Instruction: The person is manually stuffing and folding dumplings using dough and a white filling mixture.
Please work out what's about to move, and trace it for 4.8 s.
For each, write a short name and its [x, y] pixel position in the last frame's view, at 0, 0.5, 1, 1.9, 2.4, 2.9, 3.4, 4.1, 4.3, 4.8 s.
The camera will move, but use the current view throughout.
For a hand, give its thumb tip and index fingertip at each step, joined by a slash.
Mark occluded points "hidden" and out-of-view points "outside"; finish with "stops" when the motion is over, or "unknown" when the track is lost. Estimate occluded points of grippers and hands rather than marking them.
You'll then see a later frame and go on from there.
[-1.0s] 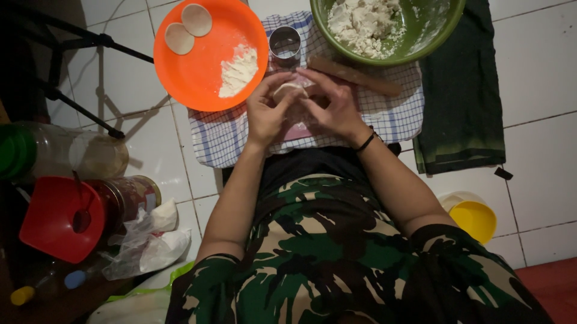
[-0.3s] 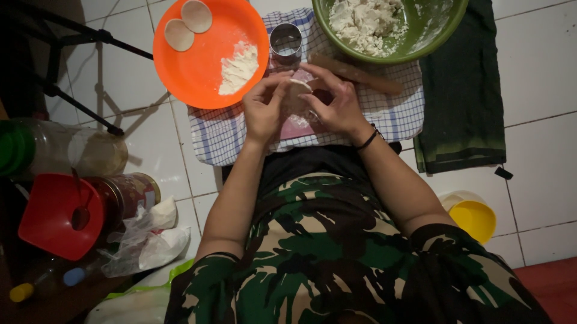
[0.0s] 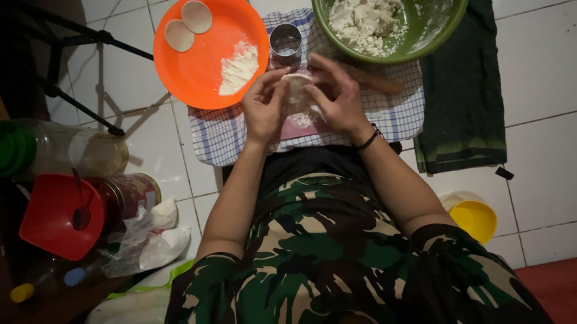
left hand: [288, 85]/[285, 71] [293, 89]/[286, 74] [294, 91]/[289, 84] [292, 91]/[287, 89] [291, 92]/[290, 88] [293, 92]/[291, 92] [289, 87]/[284, 71] [285, 86]/[283, 83] [283, 86]/[280, 68] [290, 92]/[289, 81]

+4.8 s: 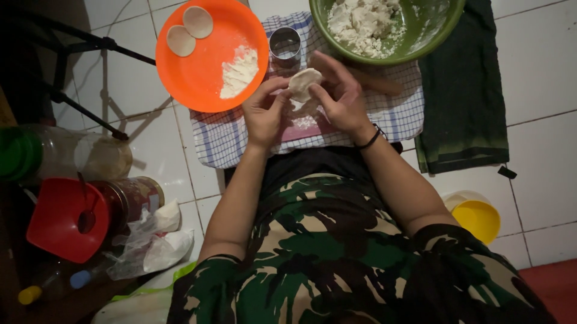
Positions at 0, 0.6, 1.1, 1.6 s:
right hand: [311, 91]/[316, 53] [311, 95]/[312, 57] [310, 94]/[312, 56] [311, 91]/[309, 63]

